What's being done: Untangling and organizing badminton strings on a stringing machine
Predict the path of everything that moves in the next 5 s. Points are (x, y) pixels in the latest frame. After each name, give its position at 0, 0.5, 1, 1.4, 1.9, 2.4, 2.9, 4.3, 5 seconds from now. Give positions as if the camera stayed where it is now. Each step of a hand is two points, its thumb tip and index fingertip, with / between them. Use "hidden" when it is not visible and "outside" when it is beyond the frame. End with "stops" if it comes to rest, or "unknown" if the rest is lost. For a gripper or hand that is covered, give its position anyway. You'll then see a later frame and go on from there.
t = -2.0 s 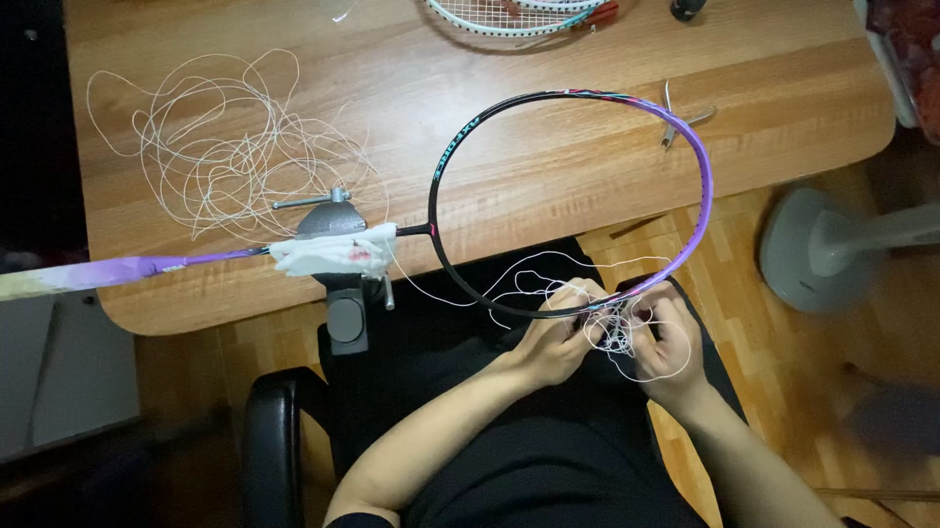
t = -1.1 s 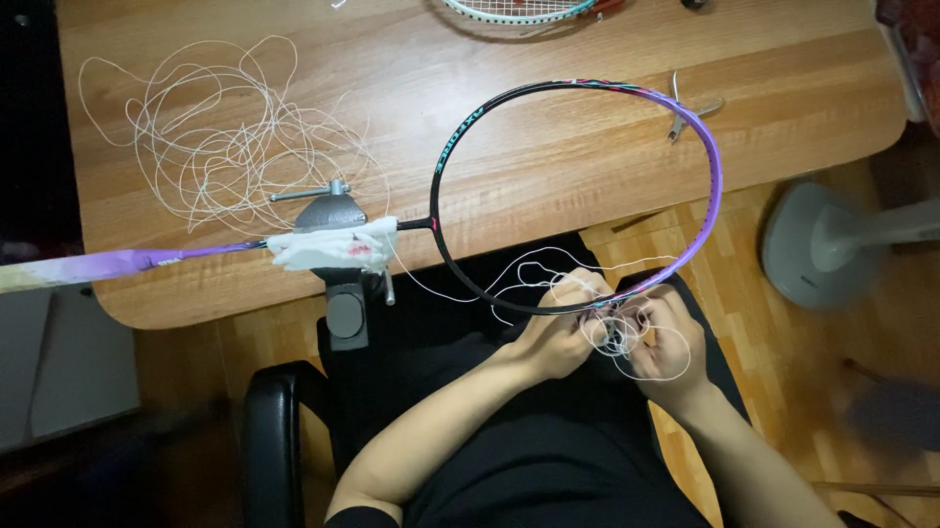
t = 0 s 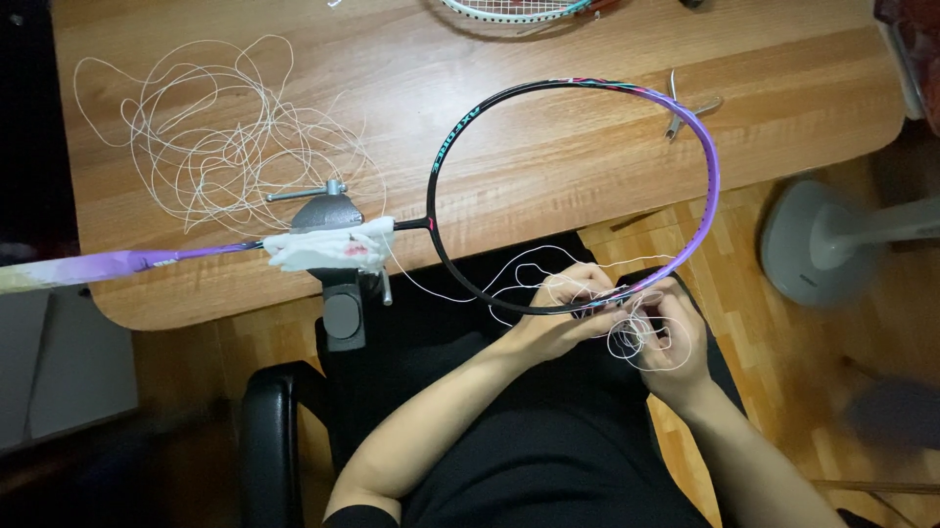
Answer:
right hand: (626, 306)/(627, 311) (625, 309)/(627, 303) (624, 303)/(629, 306) (630, 309)/(627, 309) (620, 309)/(630, 307) (612, 313)/(635, 310) (606, 318)/(634, 308) (636, 310)/(642, 308) (639, 311)/(644, 315)

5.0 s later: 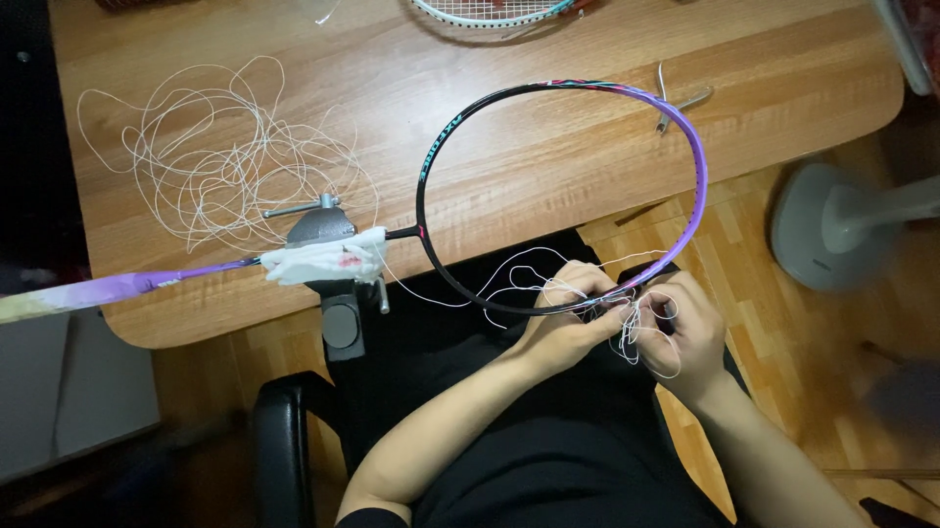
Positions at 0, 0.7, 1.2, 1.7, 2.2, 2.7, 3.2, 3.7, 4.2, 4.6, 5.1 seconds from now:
left hand: (632, 308)/(615, 309) (628, 313)/(618, 313) (628, 315)/(621, 320) (635, 320)/(625, 316) (640, 325)/(632, 314) (636, 322)/(633, 323) (633, 318)/(625, 323) (622, 307)/(620, 314) (620, 313)/(615, 309) (624, 318)/(620, 307) (622, 321)/(624, 309)
right hand: (636, 306)/(641, 310) (631, 307)/(635, 316) (632, 314)/(637, 321) (636, 313)/(644, 320) (640, 310)/(648, 320) (642, 315)/(646, 319) (634, 319)/(644, 317) (666, 288)/(663, 288) (632, 324)/(635, 321) (640, 308)/(643, 307) (634, 306)/(638, 310)

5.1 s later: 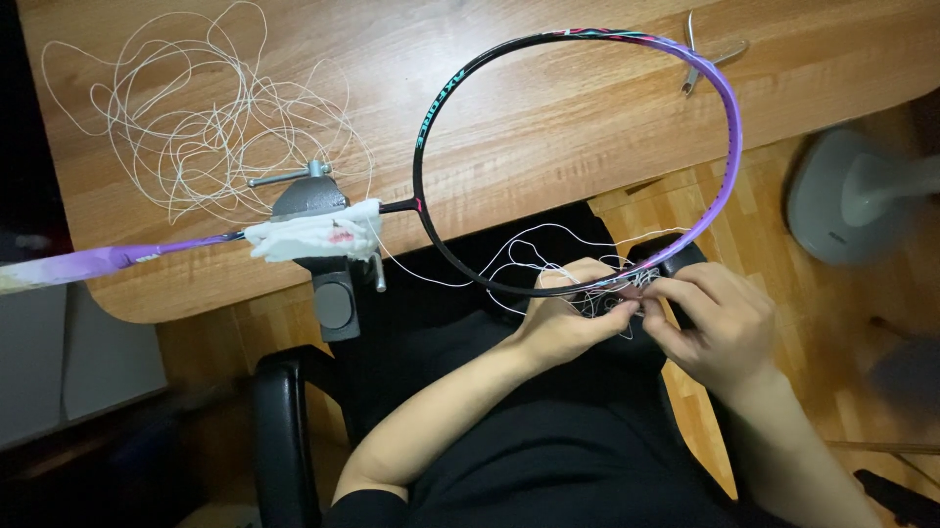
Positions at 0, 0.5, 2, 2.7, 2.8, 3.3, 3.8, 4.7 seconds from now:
tangled bundle of white string: (621, 293) (620, 292) (622, 317) (655, 310) (657, 310) (653, 325) (650, 334) (647, 312)
left hand: (635, 302)/(638, 291) (629, 300)/(638, 290) (634, 307)/(633, 305) (662, 308)/(661, 308) (668, 312)/(665, 312) (658, 320)/(656, 323) (662, 330)/(656, 336) (675, 309)/(656, 306)
right hand: (649, 287)/(653, 292) (650, 291)/(653, 294) (639, 297)/(645, 308) (669, 296)/(670, 299) (670, 297)/(674, 303) (668, 318)/(684, 315) (682, 313)/(674, 314) (675, 305)/(683, 317)

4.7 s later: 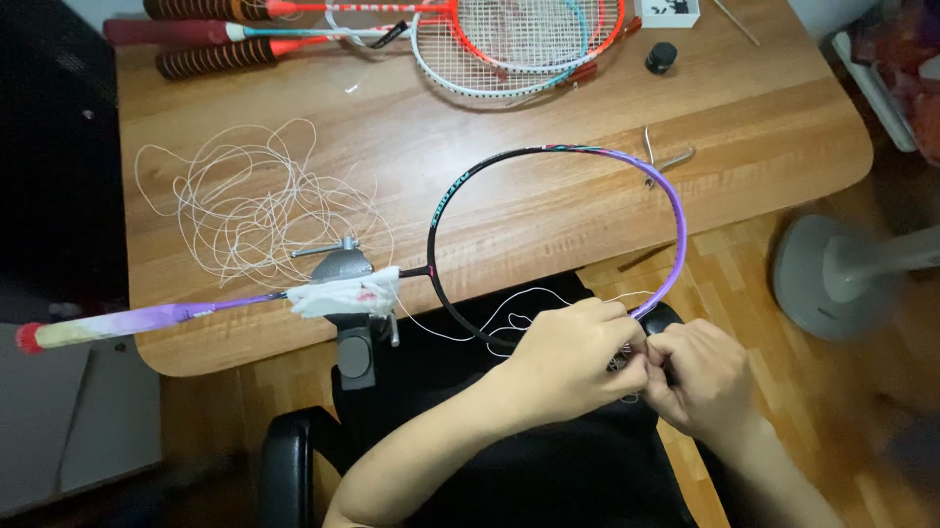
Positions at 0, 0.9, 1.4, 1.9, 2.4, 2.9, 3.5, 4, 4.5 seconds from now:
tangled bundle of white string: (626, 362) (636, 376) (650, 378) (644, 382) (642, 382) (633, 374) (647, 377) (647, 375) (629, 369)
left hand: (646, 356)/(631, 355) (650, 366)/(641, 360) (646, 350)/(635, 356) (655, 371)/(643, 368) (660, 372)/(645, 374) (652, 360)/(641, 363) (652, 352)/(631, 366) (650, 347)/(627, 365) (648, 358)/(635, 364)
right hand: (650, 357)/(659, 368) (658, 361)/(666, 375) (657, 351)/(661, 373) (658, 364)/(671, 391) (653, 376)/(673, 387) (663, 361)/(669, 370) (670, 360)/(671, 369) (668, 360)/(669, 372) (659, 358)/(656, 364)

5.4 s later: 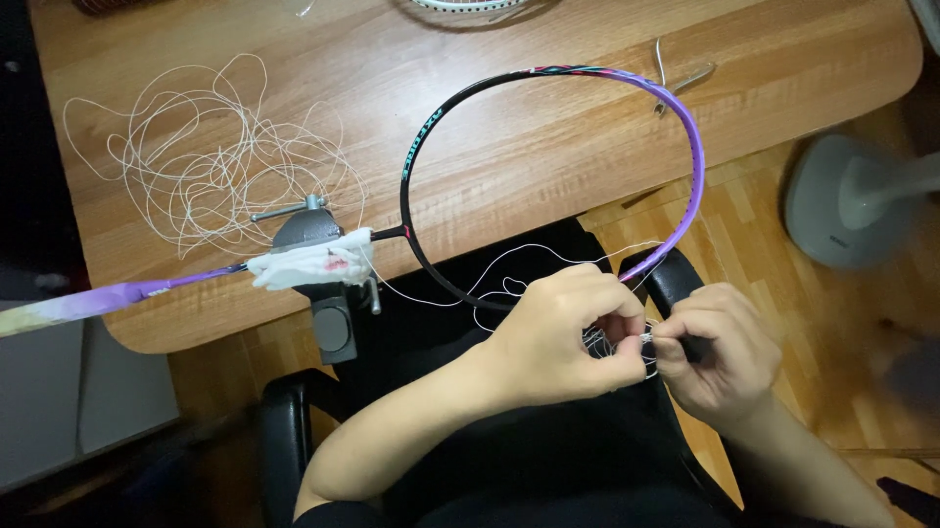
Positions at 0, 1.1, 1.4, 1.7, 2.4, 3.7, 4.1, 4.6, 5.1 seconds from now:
left hand: (636, 341)/(630, 342) (641, 325)/(630, 329) (648, 343)/(648, 340) (637, 340)/(651, 328) (644, 340)/(651, 324) (654, 345)/(635, 331) (648, 347)/(630, 335) (653, 332)/(635, 326) (649, 327)/(639, 326)

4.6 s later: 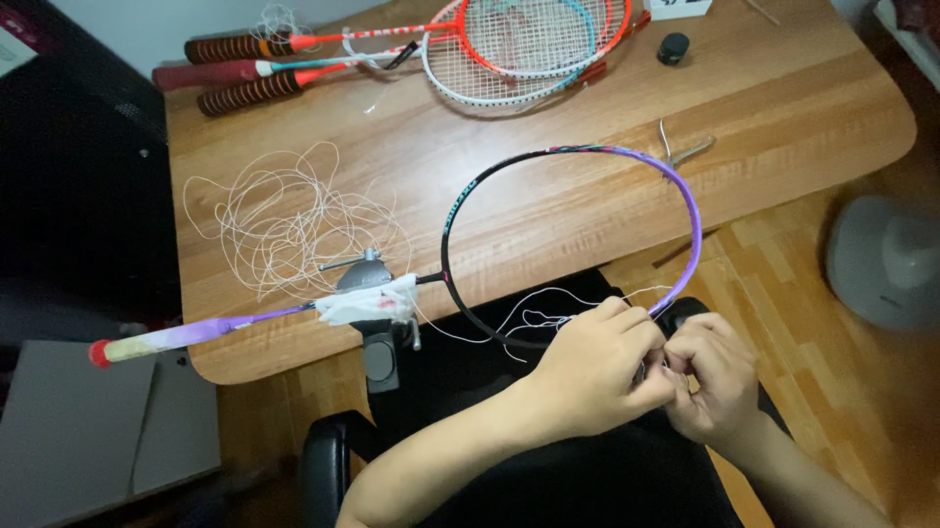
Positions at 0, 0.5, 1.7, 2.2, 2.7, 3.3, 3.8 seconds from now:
left hand: (664, 367)/(647, 361) (658, 361)/(649, 360) (668, 369)/(660, 368) (672, 370)/(667, 369) (669, 366)/(661, 362) (668, 368)/(657, 368) (668, 370)/(658, 371)
right hand: (670, 375)/(676, 377) (681, 363)/(679, 364) (682, 356)/(686, 371) (682, 351)/(691, 366) (674, 358)/(683, 370) (681, 356)/(687, 376) (684, 366)/(689, 380)

